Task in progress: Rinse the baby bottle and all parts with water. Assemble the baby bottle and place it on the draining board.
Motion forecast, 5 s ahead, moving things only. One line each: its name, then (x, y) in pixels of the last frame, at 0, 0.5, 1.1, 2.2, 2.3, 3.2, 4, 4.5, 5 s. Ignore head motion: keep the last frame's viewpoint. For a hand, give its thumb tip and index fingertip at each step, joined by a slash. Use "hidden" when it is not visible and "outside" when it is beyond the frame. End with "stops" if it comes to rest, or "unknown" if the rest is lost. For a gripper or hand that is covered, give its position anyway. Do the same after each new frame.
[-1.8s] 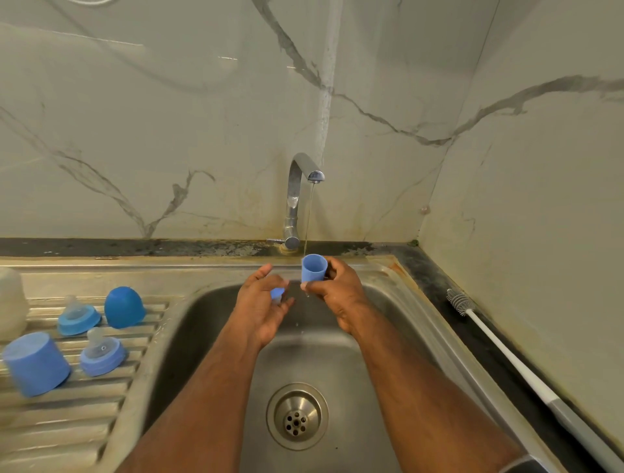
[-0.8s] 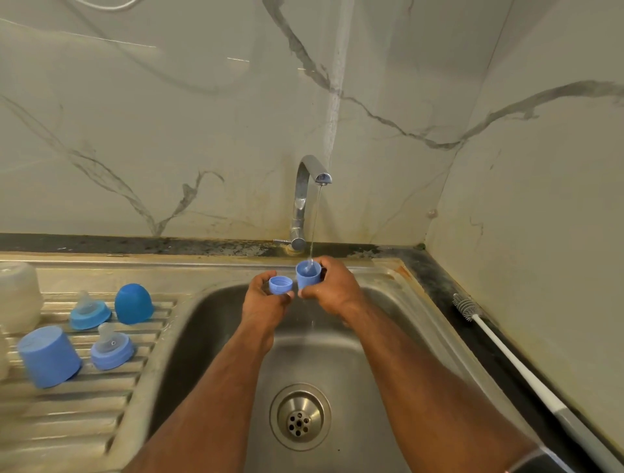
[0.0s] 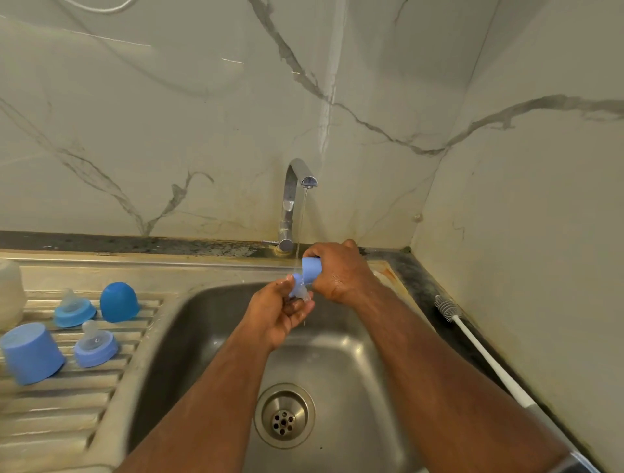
light blue bottle cap: (312, 270) (313, 298) (316, 298) (303, 269) (303, 269) (296, 275) (304, 253) (224, 331) outside
light blue ring with teat: (297, 286) (286, 282) (287, 274) (295, 257) (289, 277) (269, 262) (259, 264) (155, 326) outside
left hand: (293, 280)/(302, 285) (280, 276)/(290, 278) (295, 278)/(285, 263) (263, 262)/(275, 261) (261, 264)/(275, 265) (261, 248)/(271, 245) (257, 244)/(253, 247) (126, 328)/(142, 329) outside
right hand: (314, 283)/(304, 260) (292, 282)/(299, 279) (297, 275)/(294, 274) (279, 265)/(293, 251) (277, 271)/(288, 260) (290, 238)/(288, 263) (277, 274)/(292, 259) (190, 359)/(225, 324) outside/(1, 396)

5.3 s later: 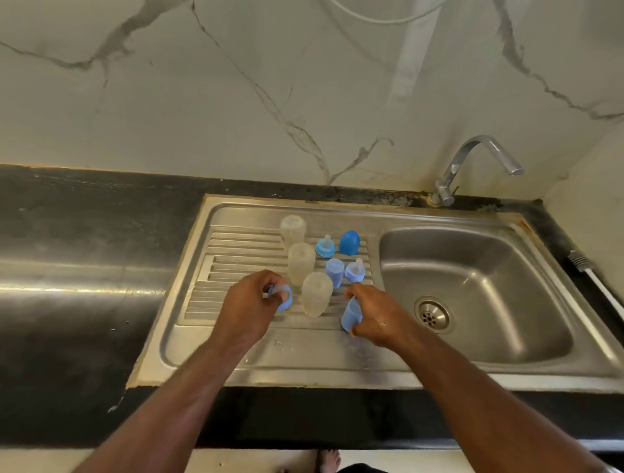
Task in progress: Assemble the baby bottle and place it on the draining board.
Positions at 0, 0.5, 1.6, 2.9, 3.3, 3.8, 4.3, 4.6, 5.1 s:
light blue ring with teat: (282, 296) (283, 313) stops
dark blue domed cap: (350, 243) (350, 243) (350, 243) (350, 243) (350, 243) (347, 241) (337, 177) (320, 185) (313, 159)
turquoise ring with teat: (326, 248) (326, 248) (307, 207) (318, 198) (320, 200) (308, 202) (305, 187) hidden hidden
small clear baby bottle: (293, 231) (293, 231) (280, 208) (289, 198) (292, 198) (289, 207) (283, 194) (291, 194) (293, 183)
left hand: (283, 294)/(285, 294) (270, 288)/(281, 271) (277, 202)/(278, 194) (289, 196)/(287, 184) (294, 203)/(291, 187) (300, 220)/(298, 198) (293, 205)/(297, 185) (303, 204)/(305, 183) (304, 187)/(304, 175)
right hand: (351, 328)/(346, 299) (344, 244)/(339, 231) (301, 207)/(303, 199) (311, 187)/(314, 193) (316, 197)/(315, 199) (349, 242)/(343, 228) (338, 190)/(333, 162) (323, 197)/(314, 169) (312, 175)/(312, 140)

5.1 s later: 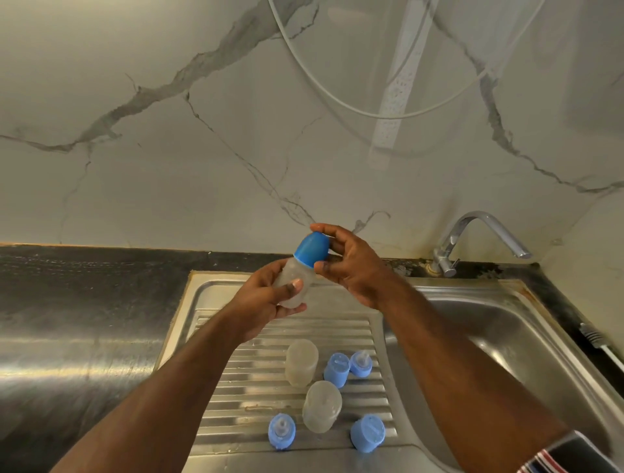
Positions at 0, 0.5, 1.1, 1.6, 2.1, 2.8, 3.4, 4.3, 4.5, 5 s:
dark blue domed cap: (313, 248) (302, 244) (284, 260) (261, 304) stops
light blue ring with teat: (361, 364) (361, 364) (361, 364) (361, 364) (361, 364) (361, 356) (354, 301) (349, 297) (353, 295) (344, 301)
small clear baby bottle: (293, 281) (288, 275) (271, 287) (261, 327) (256, 330) stops
clear baby bottle: (301, 363) (301, 363) (301, 363) (299, 363) (322, 318) (319, 309) (330, 307) (325, 304) (330, 300) (323, 305)
left hand: (305, 283)/(304, 264) (302, 279)/(292, 261) (286, 294)/(270, 277) (272, 334)/(251, 306) (253, 312)/(261, 318) (328, 326)/(320, 288) (340, 332)/(346, 288) (331, 325)/(331, 284) (334, 319)/(335, 276) (324, 319)/(323, 277)
right hand: (314, 268)/(312, 229) (295, 257)/(307, 241) (278, 270)/(307, 252) (282, 362)/(289, 323) (323, 321)/(334, 301) (360, 358)/(357, 344) (349, 299)/(349, 289) (348, 308)/(343, 284) (342, 274)/(351, 294) (329, 290)/(340, 296)

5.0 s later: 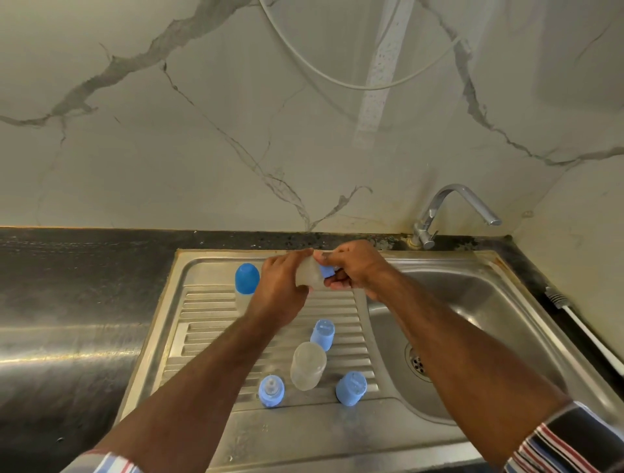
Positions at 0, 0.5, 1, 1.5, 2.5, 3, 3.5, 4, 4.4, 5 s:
light blue ring with teat: (271, 390) (271, 390) (271, 390) (271, 390) (271, 390) (271, 390) (271, 390) (271, 390) (299, 324) (329, 321)
light blue bottle cap: (323, 335) (323, 335) (323, 335) (349, 253) (321, 243) (293, 270) stops
light blue ring with teat: (328, 268) (319, 238) (308, 240) (306, 267) hidden hidden hidden hidden hidden hidden
clear baby bottle: (308, 273) (311, 266) (303, 264) (292, 288) (302, 276) (290, 299) stops
clear baby bottle: (308, 366) (308, 366) (308, 366) (308, 366) (308, 366) (308, 366) (301, 365) (261, 328) (256, 324) (274, 337)
left hand: (309, 286)/(307, 247) (325, 271)/(318, 251) (316, 266)/(304, 250) (304, 290)/(297, 266) (308, 291)/(292, 254) (271, 312)/(278, 295) (291, 384)/(303, 347) (269, 342)/(260, 310) (261, 328)/(254, 294) (280, 349)/(264, 324)
right hand: (313, 258)/(323, 264) (324, 240)/(320, 230) (311, 243)/(310, 237) (349, 256)/(354, 237) (312, 261)/(323, 220) (287, 291)/(299, 248) (328, 369)/(308, 333) (291, 383)/(286, 359) (296, 341)/(289, 323) (326, 331)/(325, 314)

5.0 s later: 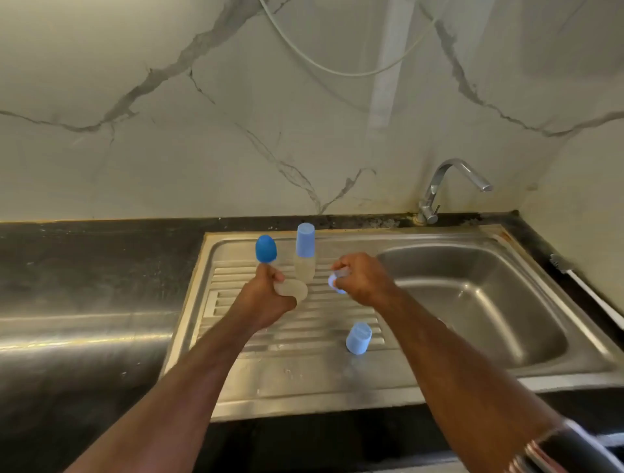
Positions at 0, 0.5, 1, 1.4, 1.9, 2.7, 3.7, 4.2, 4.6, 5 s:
light blue bottle cap: (359, 338) (359, 338) (359, 338) (359, 338) (359, 338) (359, 338) (359, 264) (346, 255) stops
light blue ring with teat: (337, 282) (325, 271) (326, 270) (331, 265) (334, 268) (333, 277) (327, 286) hidden hidden hidden
clear baby bottle: (290, 291) (301, 288) (301, 281) (308, 278) (309, 279) (313, 286) (309, 301) (318, 286) (323, 280) (321, 277)
left hand: (294, 299)/(281, 280) (312, 306)/(310, 275) (309, 301)/(309, 266) (316, 295)/(315, 262) (318, 296)/(318, 261) (319, 301)/(320, 270) (315, 317)/(315, 287) (327, 297)/(331, 266) (334, 288)/(335, 259) (332, 287)/(331, 256)
right hand: (334, 286)/(332, 273) (329, 284)/(320, 259) (322, 272)/(322, 263) (317, 245)/(340, 267) (322, 247)/(334, 260) (320, 273)/(329, 272) (369, 272)/(367, 253) (362, 258)/(347, 235) (356, 250)/(350, 232) (357, 253)/(349, 231)

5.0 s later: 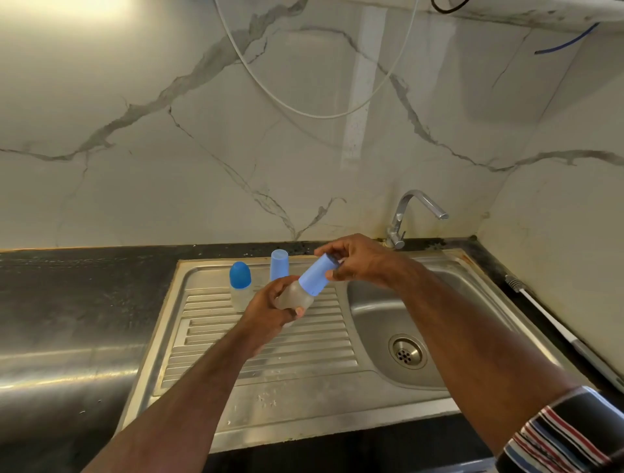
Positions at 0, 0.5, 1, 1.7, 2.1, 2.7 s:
light blue bottle cap: (318, 274) (312, 268) (312, 262) (318, 260) (317, 266) (315, 266)
clear baby bottle: (293, 300) (290, 294) (297, 297) (318, 291) (310, 291) (309, 292)
left hand: (304, 310)/(303, 279) (303, 305)/(298, 278) (311, 305)/(300, 280) (268, 316)/(270, 302) (268, 321)/(266, 300) (275, 330)/(269, 303)
right hand: (327, 276)/(319, 256) (303, 264)/(319, 265) (297, 281)/(319, 250) (309, 280)/(327, 259) (305, 285)/(320, 263) (302, 291)/(323, 266)

